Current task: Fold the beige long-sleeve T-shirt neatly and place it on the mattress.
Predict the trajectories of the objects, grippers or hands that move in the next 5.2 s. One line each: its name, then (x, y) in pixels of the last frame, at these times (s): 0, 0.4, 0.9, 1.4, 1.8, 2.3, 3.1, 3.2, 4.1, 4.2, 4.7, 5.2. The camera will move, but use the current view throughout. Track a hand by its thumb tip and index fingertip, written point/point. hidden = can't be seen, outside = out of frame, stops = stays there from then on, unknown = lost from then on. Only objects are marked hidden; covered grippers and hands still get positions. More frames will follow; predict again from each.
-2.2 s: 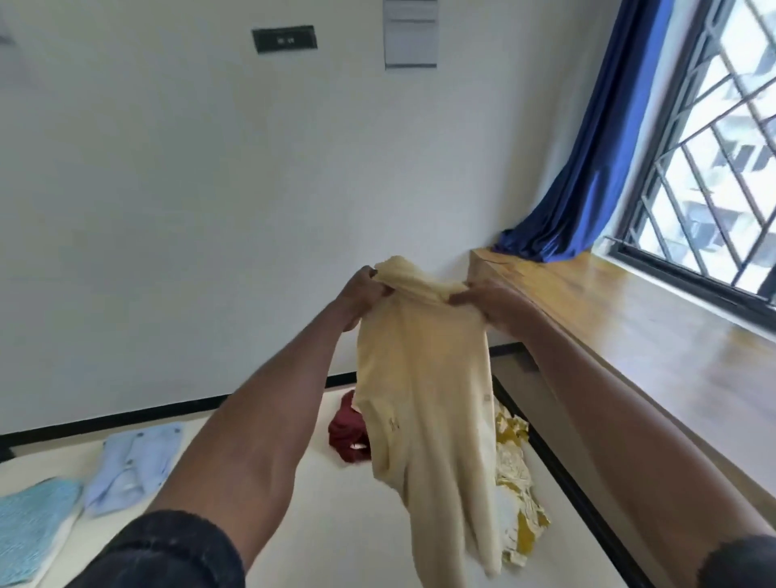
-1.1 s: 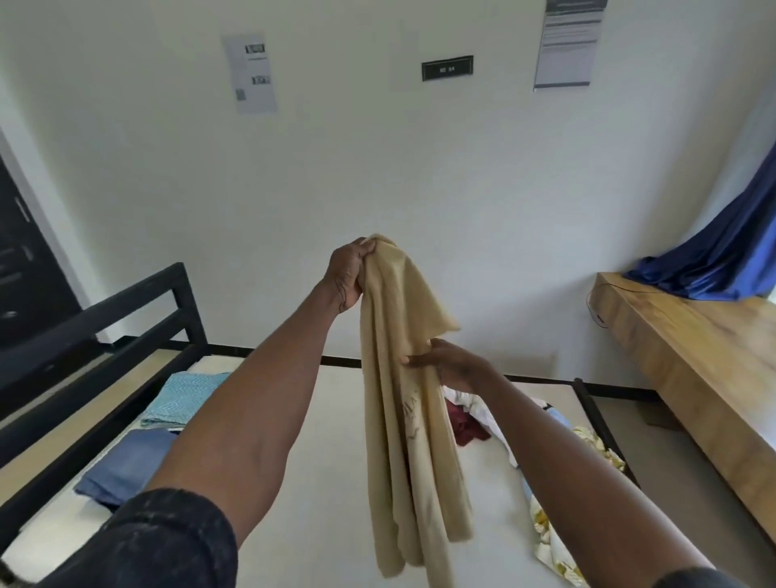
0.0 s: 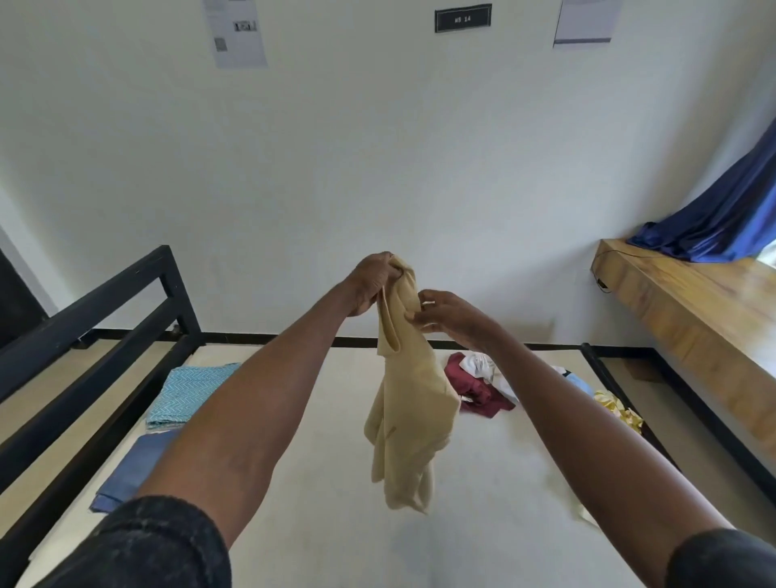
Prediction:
beige printed T-shirt: (410, 394) (408, 362) (382, 348) (370, 343) (364, 390) (350, 357) (352, 457) (355, 474) (355, 494) (356, 493) (359, 485) (356, 474)
left hand: (396, 277)/(404, 271) (350, 242)/(349, 244) (354, 296)/(351, 287) (313, 276)/(317, 276) (301, 349)/(301, 339) (282, 315)/(288, 314) (285, 544)/(295, 530) (283, 587)/(298, 550) (346, 477)/(344, 464) (339, 457)/(333, 450) (329, 402)/(326, 388) (337, 406)/(331, 396)
right hand: (406, 319)/(407, 319) (439, 325)/(442, 314) (437, 290)/(436, 289) (439, 297)/(439, 306) (421, 349)/(442, 350) (441, 338)/(435, 340) (450, 529)/(444, 523) (461, 561)/(451, 548) (402, 480)/(406, 466) (418, 458)/(426, 456) (425, 418)/(424, 410) (386, 424)/(390, 411)

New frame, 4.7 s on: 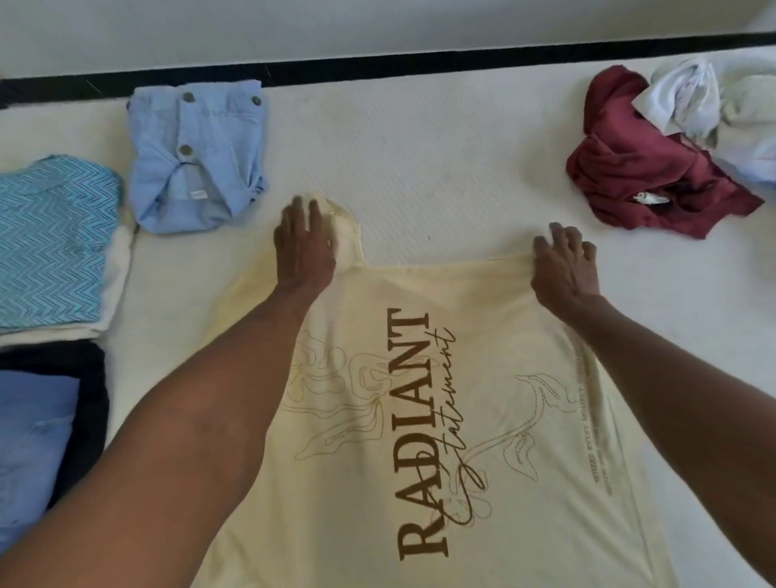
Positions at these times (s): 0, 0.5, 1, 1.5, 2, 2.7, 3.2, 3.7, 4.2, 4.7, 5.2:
beige printed T-shirt: (418, 418) (412, 408) (411, 412) (418, 460) (430, 491) (411, 381) (413, 375) (407, 376) (396, 376) (389, 379) (384, 378)
left hand: (320, 243)/(307, 209) (342, 255)/(321, 231) (395, 437)/(377, 398) outside outside (300, 380)/(283, 354) (257, 490)/(250, 469) (241, 410)/(252, 399) (222, 395)/(219, 422) (183, 443)/(180, 427) (349, 459)/(341, 410)
right hand: (553, 266)/(546, 244) (463, 288)/(467, 254) (514, 417)/(530, 372) outside/(618, 577) outside (592, 417)/(598, 378) (490, 455)/(498, 409) (325, 383)/(332, 338) (324, 403)/(325, 383) (372, 487)/(385, 434) (510, 442)/(542, 406)

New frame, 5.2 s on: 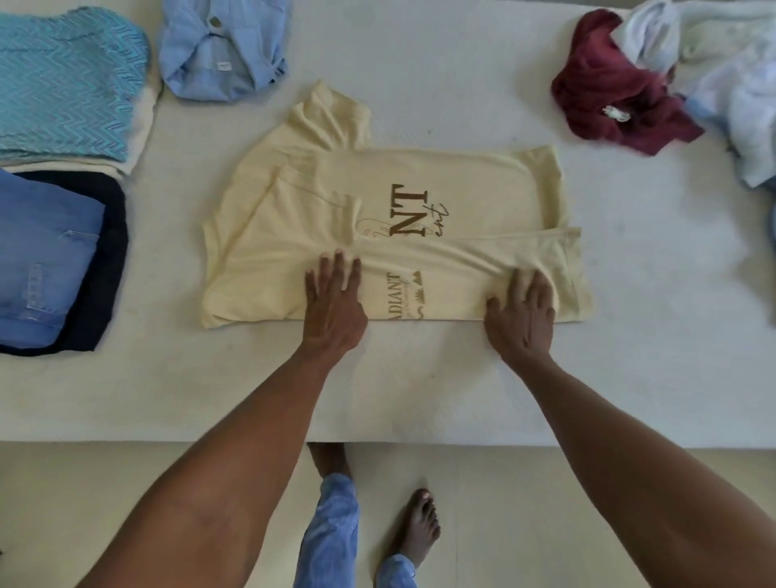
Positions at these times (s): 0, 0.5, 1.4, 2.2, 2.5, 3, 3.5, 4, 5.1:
beige printed T-shirt: (394, 233) (418, 237) (430, 229) (414, 235) (413, 238) (412, 239) (406, 237) (423, 237) (428, 266)
left hand: (356, 299)/(353, 258) (381, 278)/(365, 254) (284, 201)/(289, 196) (264, 276)/(263, 246) (265, 269)/(252, 241) (302, 268)/(294, 238) (370, 165)/(388, 136) (375, 160)/(389, 151) (379, 278)/(375, 271)
right hand: (495, 294)/(523, 269) (546, 282)/(570, 264) (366, 208)/(358, 207) (349, 282)/(341, 278) (372, 276)/(360, 265) (448, 276)/(451, 255) (532, 186)/(524, 158) (564, 177)/(564, 171) (555, 289)/(561, 262)

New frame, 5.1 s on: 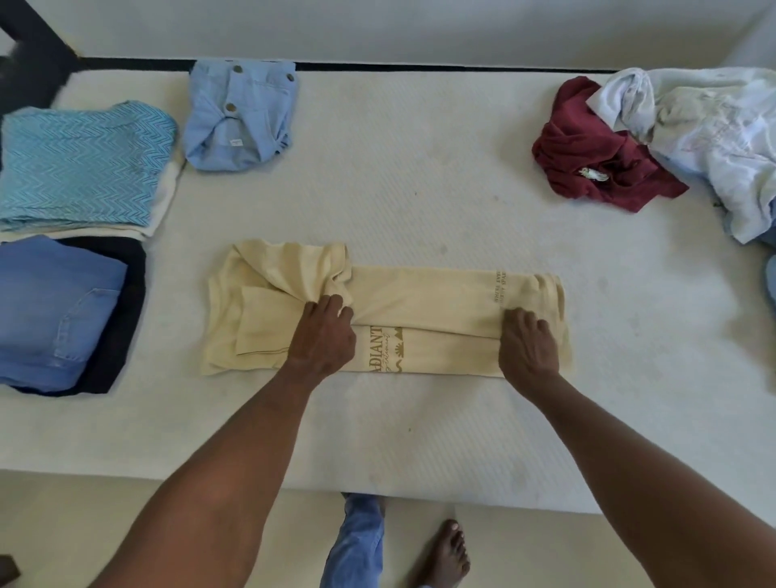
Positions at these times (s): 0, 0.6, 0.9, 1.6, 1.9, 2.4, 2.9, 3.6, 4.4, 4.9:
beige printed T-shirt: (390, 318) (387, 308) (366, 308) (374, 318) (380, 315) (369, 310) (363, 318) (370, 317) (365, 314) (377, 314)
left hand: (342, 330)/(339, 323) (245, 273)/(274, 292) (233, 267)/(264, 283) (227, 265)/(211, 269) (227, 251)/(219, 233) (234, 287)/(212, 299) (229, 333)/(231, 316) (280, 317)/(262, 292) (532, 357)/(492, 308) (559, 362)/(528, 323)
right hand: (516, 339)/(522, 312) (323, 262)/(332, 255) (213, 387)/(236, 382) (313, 306)/(342, 323) (321, 296)/(335, 317) (310, 318)/(328, 331) (305, 338)/(320, 314) (343, 317)/(375, 297) (537, 322)/(528, 305) (526, 294)/(524, 273)

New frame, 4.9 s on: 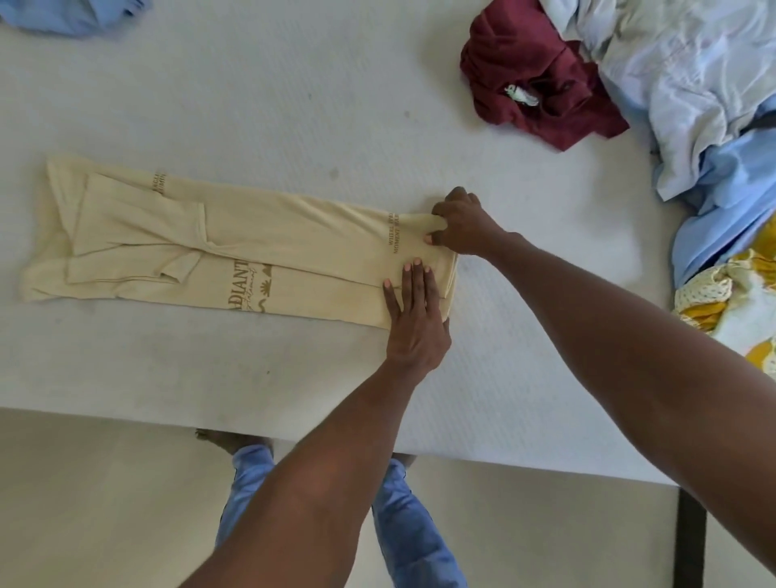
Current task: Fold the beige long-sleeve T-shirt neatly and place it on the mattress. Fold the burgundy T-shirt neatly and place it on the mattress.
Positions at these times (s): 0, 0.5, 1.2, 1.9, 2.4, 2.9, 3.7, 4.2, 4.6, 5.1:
beige printed T-shirt: (245, 249) (237, 249) (186, 254) (189, 252) (171, 240) outside (6, 173) (2, 185) stops
left hand: (446, 318)/(421, 274) (323, 254)/(340, 239) (15, 253)/(35, 249) (45, 270)/(41, 278) outside outside outside outside outside (575, 513)/(570, 452)
right hand: (425, 241)/(432, 215) (336, 172)/(343, 187) outside/(22, 187) (51, 200)/(52, 175) (19, 181)/(31, 158) outside outside outside outside outside

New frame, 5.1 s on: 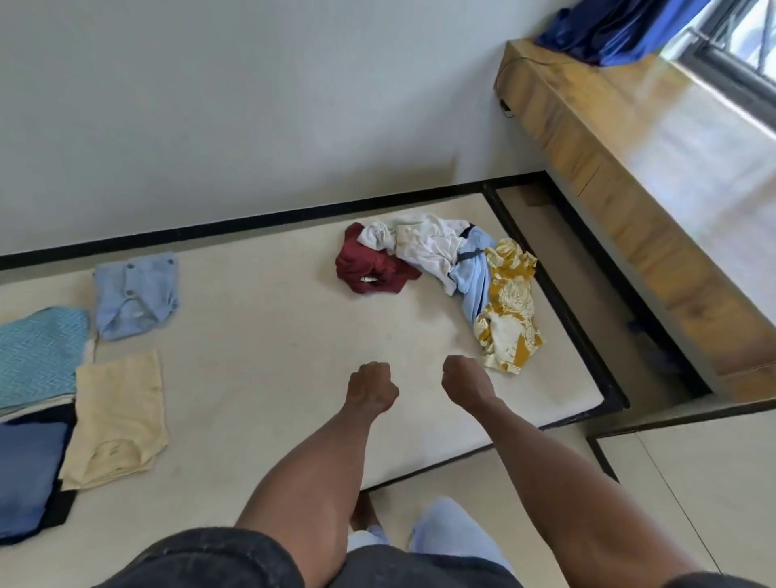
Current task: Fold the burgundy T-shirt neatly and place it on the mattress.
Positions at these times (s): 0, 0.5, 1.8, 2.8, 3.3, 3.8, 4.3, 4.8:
burgundy T-shirt: (371, 263) (371, 263) (368, 335) (330, 255) (344, 273) (328, 296) (291, 276) (368, 316)
left hand: (382, 384)/(385, 379) (375, 295)/(372, 292) (313, 260)/(329, 264) (151, 175)/(154, 179) (201, 262)/(204, 251) (230, 150)/(260, 143) outside/(20, 171) (254, 267)/(249, 257)
right hand: (456, 378)/(449, 381) (433, 310)/(433, 313) (365, 267)/(376, 283) (370, 151)/(343, 154) (441, 102)/(436, 111) (350, 262)/(322, 277) (334, 228)/(332, 243) (243, 199)/(251, 214)

